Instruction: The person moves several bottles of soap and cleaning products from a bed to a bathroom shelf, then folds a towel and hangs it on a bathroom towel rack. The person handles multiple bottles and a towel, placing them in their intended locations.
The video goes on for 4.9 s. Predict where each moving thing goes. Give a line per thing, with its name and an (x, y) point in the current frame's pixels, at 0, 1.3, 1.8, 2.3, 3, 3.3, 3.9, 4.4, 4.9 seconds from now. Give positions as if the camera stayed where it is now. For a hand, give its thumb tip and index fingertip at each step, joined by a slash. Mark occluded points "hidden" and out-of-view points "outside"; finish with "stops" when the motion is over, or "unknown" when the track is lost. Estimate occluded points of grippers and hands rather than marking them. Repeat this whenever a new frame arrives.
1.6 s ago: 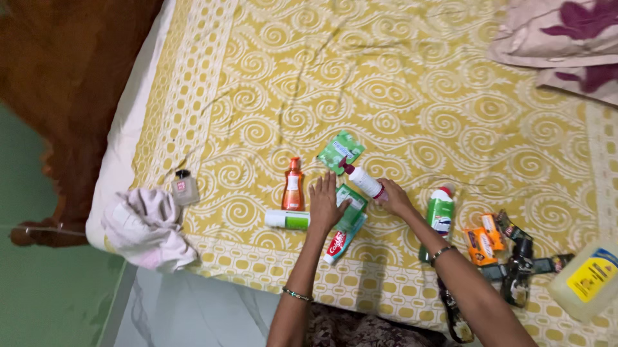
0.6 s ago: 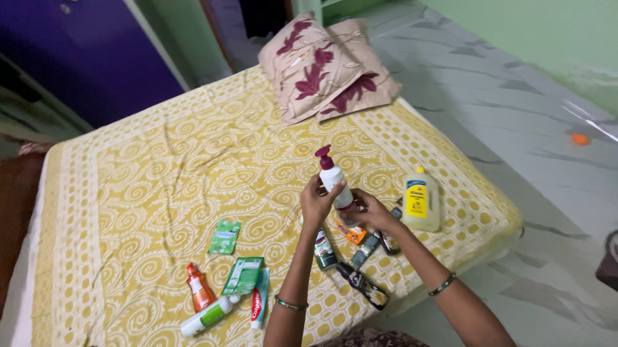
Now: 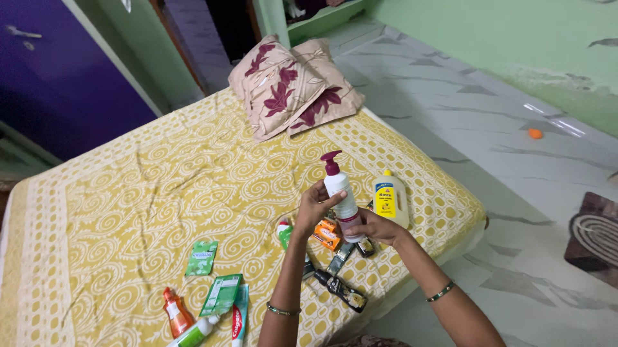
white shampoo bottle with maroon pump: (343, 202) (282, 202) (283, 186) (283, 175) (254, 181) (253, 182) (250, 182) (254, 180) (315, 190)
left hand: (343, 195)/(339, 182) (277, 210)/(275, 183) (281, 196)/(276, 169) (285, 196)/(277, 167) (249, 185)/(252, 171) (246, 188)/(250, 169) (253, 196)/(246, 169) (250, 188)/(245, 163) (311, 199)/(310, 179)
right hand: (348, 233)/(339, 219) (284, 237)/(288, 218) (285, 225)/(289, 203) (285, 216)/(293, 196) (269, 215)/(271, 197) (269, 218)/(268, 199) (263, 221)/(269, 195) (263, 218)/(272, 196) (313, 226)/(324, 209)

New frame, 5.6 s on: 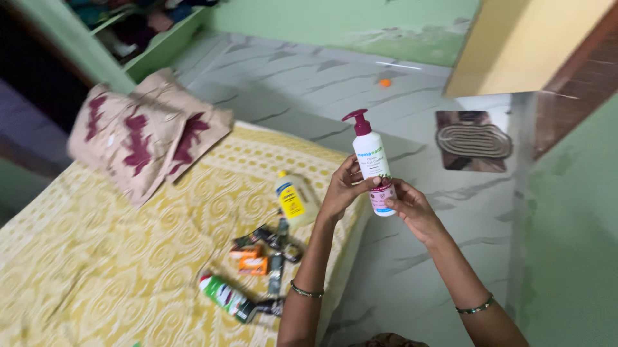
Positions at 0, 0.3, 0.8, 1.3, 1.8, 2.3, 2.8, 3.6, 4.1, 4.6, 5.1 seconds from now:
white shampoo bottle with maroon pump: (374, 169) (443, 141) (482, 66) (523, 17) outside outside outside outside outside outside outside
left hand: (378, 182)/(370, 154) (445, 153)/(438, 128) (483, 78)/(480, 59) (519, 29)/(520, 17) outside outside outside outside outside outside outside
right hand: (388, 202)/(384, 182) (447, 177)/(445, 159) (477, 102)/(481, 90) (511, 49)/(517, 42) outside outside outside outside outside outside outside

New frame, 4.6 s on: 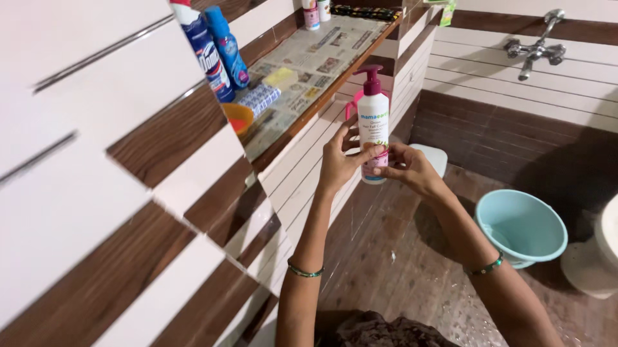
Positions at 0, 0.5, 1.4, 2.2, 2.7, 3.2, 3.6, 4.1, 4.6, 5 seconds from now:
white shampoo bottle with maroon pump: (374, 132) (370, 47) (324, 2) (291, 7) (292, 3) stops
left hand: (379, 150)/(360, 115) (349, 75)/(336, 67) (347, 66)/(322, 63) (345, 68)/(320, 65) (344, 69)/(320, 66) (345, 69)/(320, 65) (345, 69)/(320, 65) (343, 66)/(320, 63) (340, 60)/(311, 51) (339, 53)/(309, 35)
right hand: (377, 172)/(376, 152) (370, 96)/(370, 76) (323, 38)/(318, 25) (292, 42)/(291, 27) (287, 44)/(298, 24) (289, 44)/(298, 25) (290, 44)/(299, 25) (291, 43)/(305, 21) (333, 51)/(336, 22) (335, 48)/(341, 4)

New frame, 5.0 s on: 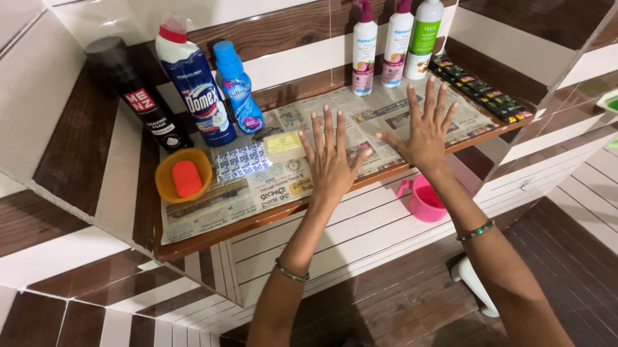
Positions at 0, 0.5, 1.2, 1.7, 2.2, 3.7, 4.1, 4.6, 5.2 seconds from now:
left hand: (370, 149)/(338, 112) (368, 157)/(336, 115) (262, 233)/(214, 215) outside unknown
right hand: (376, 136)/(412, 84) (375, 138)/(417, 84) (259, 212)/(287, 148) outside outside unknown

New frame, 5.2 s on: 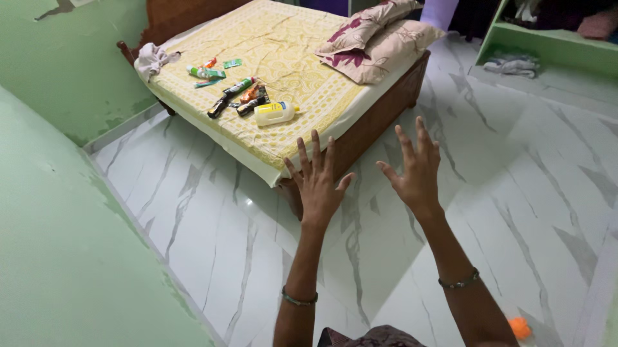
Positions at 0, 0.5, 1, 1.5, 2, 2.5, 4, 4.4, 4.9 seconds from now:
left hand: (354, 177)/(331, 137) (303, 184)/(274, 154) (296, 163)/(266, 137) (247, 151)/(219, 129) (192, 126)/(169, 106) (175, 88)/(156, 67) (196, 52)/(196, 37) (210, 59)/(212, 46) (219, 60)/(223, 49)
right hand: (378, 163)/(400, 126) (328, 159)/(343, 121) (324, 138)/(335, 104) (277, 127)/(280, 97) (230, 109)/(234, 85) (209, 73)/(214, 54) (230, 75)/(242, 75) (233, 84)/(248, 86) (230, 83)/(247, 90)

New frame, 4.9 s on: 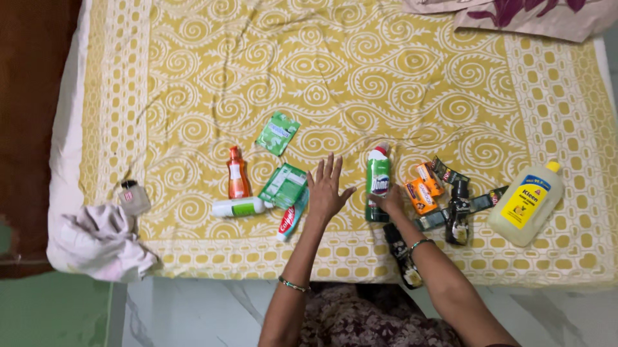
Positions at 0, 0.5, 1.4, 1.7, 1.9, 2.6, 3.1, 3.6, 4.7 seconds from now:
green Domex toilet cleaner bottle: (379, 183) (374, 184) (414, 154) (446, 175) (461, 178) (463, 174) (473, 162) (563, 227) outside
left hand: (356, 189)/(339, 157) (334, 183)/(320, 150) (431, 168)/(409, 128) (470, 168)/(460, 146) (486, 168)/(471, 147) (454, 143)/(473, 135) (440, 185)/(455, 139) (529, 247)/(548, 199) outside
right hand: (363, 194)/(395, 182) (360, 191)/(386, 185) (392, 184)/(432, 162) (417, 203)/(464, 172) (434, 226)/(470, 184) (439, 228)/(459, 184) (475, 209)/(472, 179) (571, 279)/(544, 239) outside

